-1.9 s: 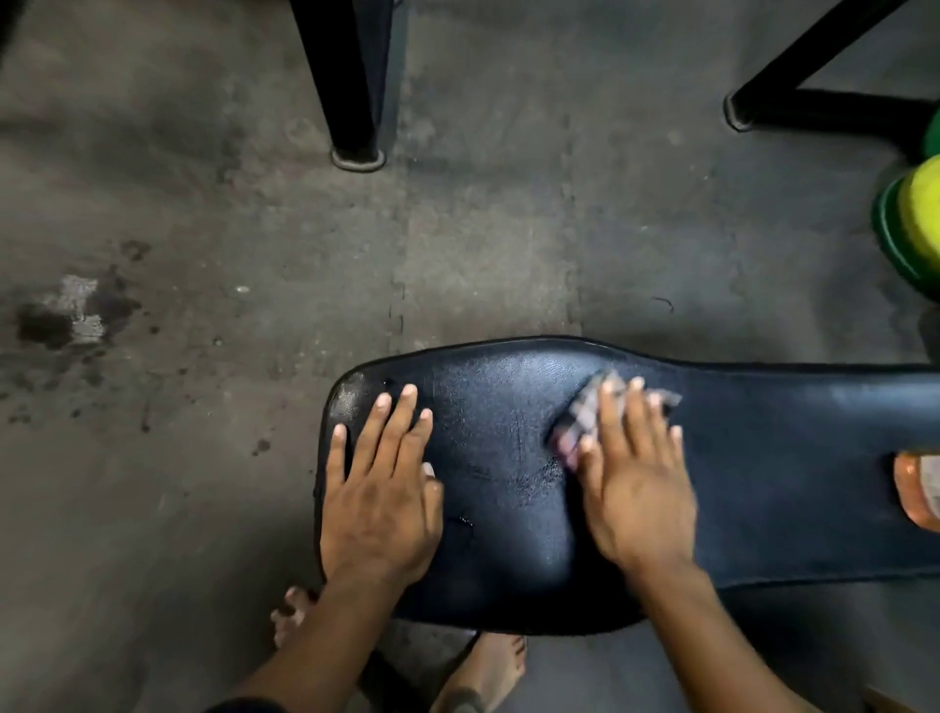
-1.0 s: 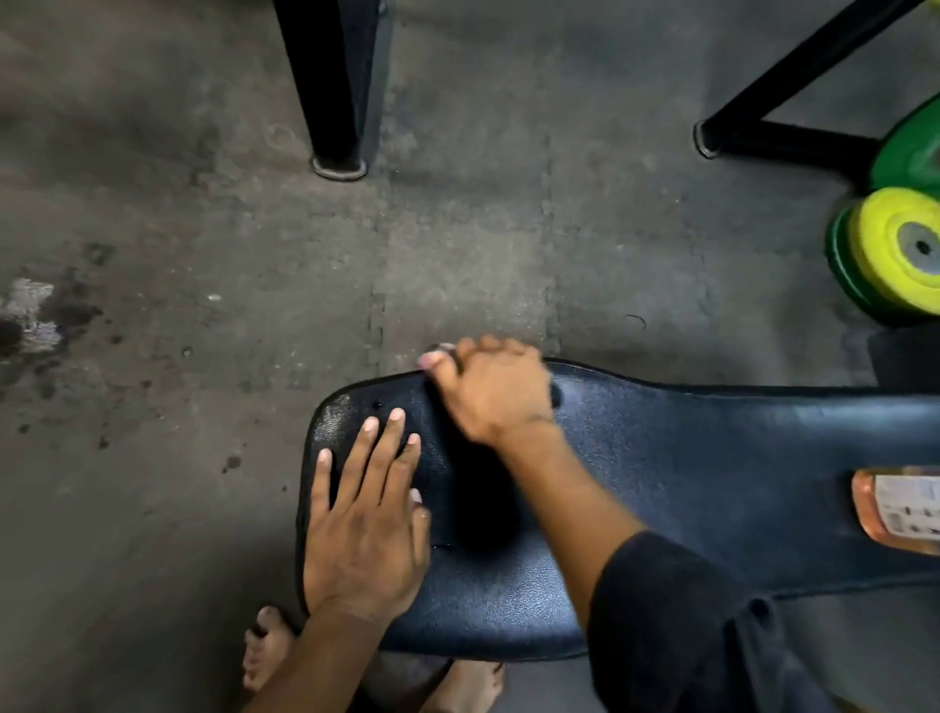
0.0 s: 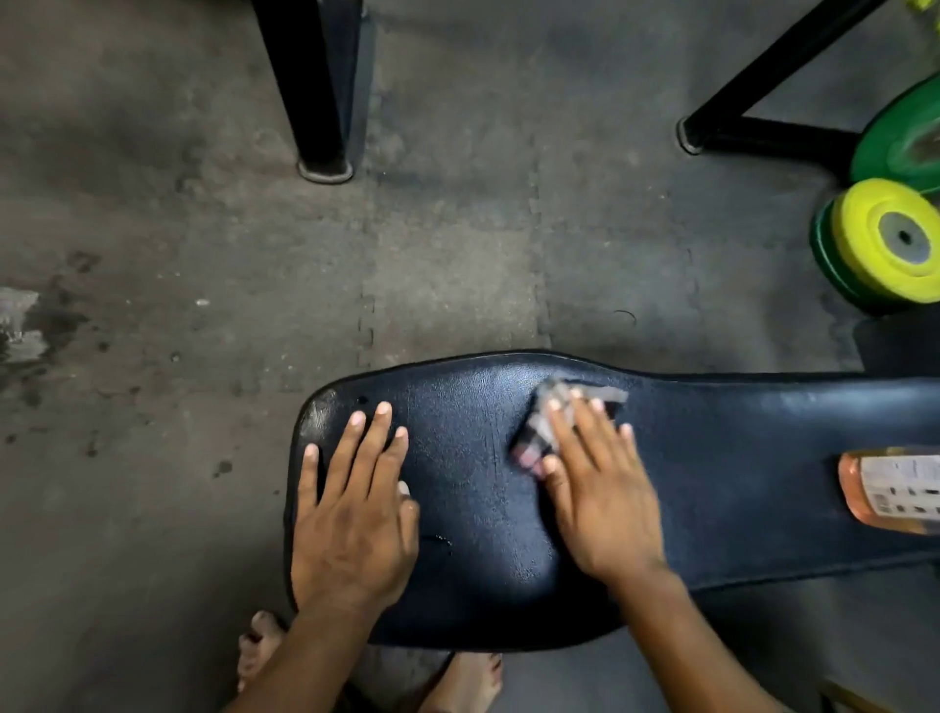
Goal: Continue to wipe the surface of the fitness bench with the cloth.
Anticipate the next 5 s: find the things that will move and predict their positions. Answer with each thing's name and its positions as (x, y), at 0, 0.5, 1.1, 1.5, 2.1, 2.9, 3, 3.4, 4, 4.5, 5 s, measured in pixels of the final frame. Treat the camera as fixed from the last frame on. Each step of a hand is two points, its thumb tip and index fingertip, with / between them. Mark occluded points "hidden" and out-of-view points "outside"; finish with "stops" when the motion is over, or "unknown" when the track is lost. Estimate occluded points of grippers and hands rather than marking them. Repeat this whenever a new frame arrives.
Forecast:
gray checkered cloth: (562, 420) (536, 429) (477, 469) (560, 407) (457, 381) (322, 392) (366, 387) (424, 359) (500, 491) (499, 596) (462, 599)
left hand: (396, 492)/(394, 430) (396, 490)/(393, 430) (383, 484)/(394, 432) (382, 499)/(331, 433) (352, 514)/(317, 448) (380, 521)/(314, 447) (381, 527)/(319, 448) (379, 525)/(316, 448) (360, 514)/(314, 447) (349, 507)/(315, 446) (346, 509)/(317, 449)
right hand: (554, 459)/(557, 403) (533, 468)/(536, 411) (464, 520)/(473, 450) (533, 439)/(557, 393) (437, 417)/(453, 360) (305, 425)/(308, 372) (361, 427)/(356, 372) (413, 383)/(426, 346) (472, 549)/(492, 487) (486, 665)/(496, 601) (455, 676)/(452, 598)

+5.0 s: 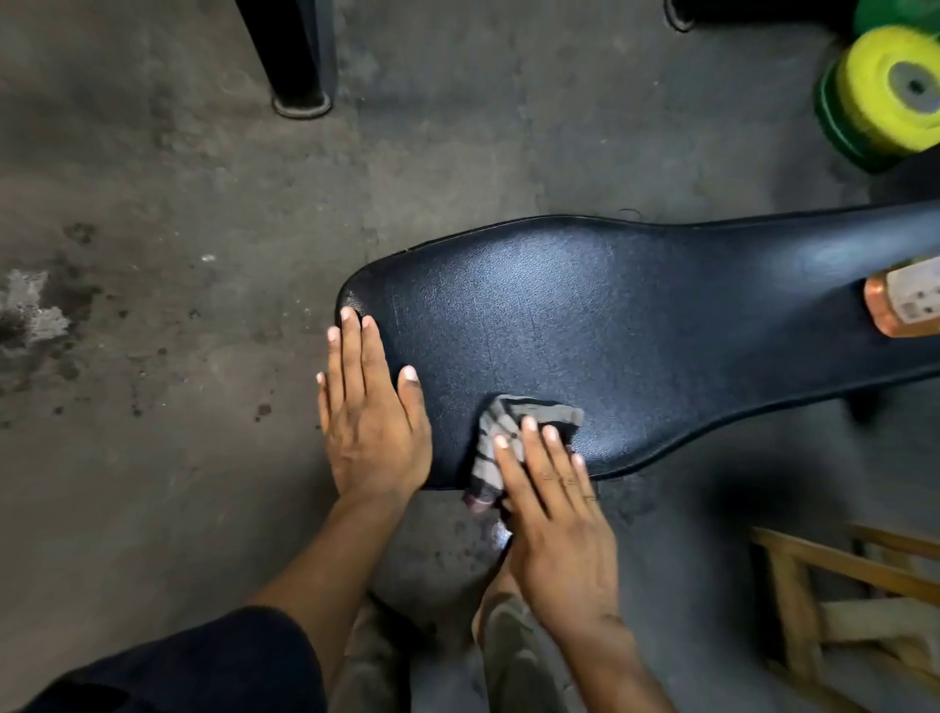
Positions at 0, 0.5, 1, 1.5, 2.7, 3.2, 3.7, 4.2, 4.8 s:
gray checkered cloth: (519, 442) (544, 427) (541, 414) (404, 398) (430, 419) (440, 295) (440, 305) (432, 346) (516, 461)
left hand: (399, 372)/(361, 321) (400, 372)/(359, 320) (401, 373)/(361, 322) (371, 315)/(368, 272) (371, 355)/(350, 298) (370, 368)/(343, 311) (374, 391)/(341, 333) (370, 402)/(344, 338) (469, 497)/(444, 411)
right hand: (522, 510)/(510, 437) (519, 484)/(541, 423) (529, 479)/(536, 412) (386, 459)/(388, 393) (394, 484)/(413, 417) (413, 339)/(434, 277) (438, 354)/(425, 285) (439, 400)/(422, 332) (501, 520)/(500, 466)

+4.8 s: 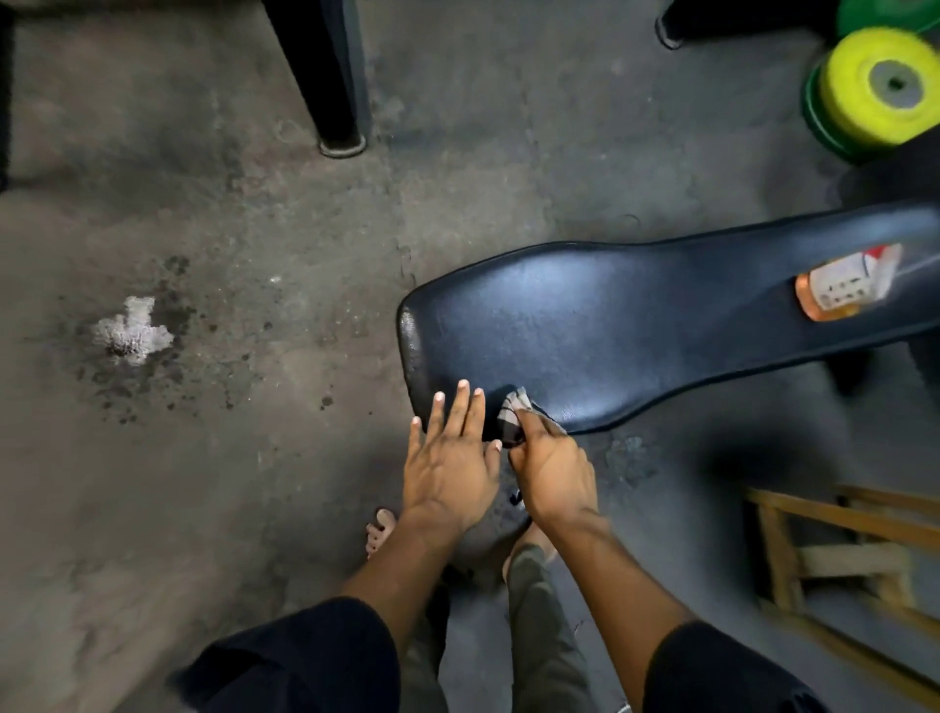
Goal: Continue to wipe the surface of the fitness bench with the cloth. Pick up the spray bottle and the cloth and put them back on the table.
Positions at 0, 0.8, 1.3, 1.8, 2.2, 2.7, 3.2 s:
gray checkered cloth: (524, 416) (876, 396) outside outside outside outside outside
spray bottle with blue trigger: (852, 281) (852, 281) (852, 281) (825, 295) outside outside outside
left hand: (495, 439)/(476, 387) (821, 389)/(797, 324) (902, 298)/(888, 227) (931, 277)/outside outside outside outside
right hand: (516, 452)/(514, 421) (877, 431)/(867, 404) outside outside outside outside outside

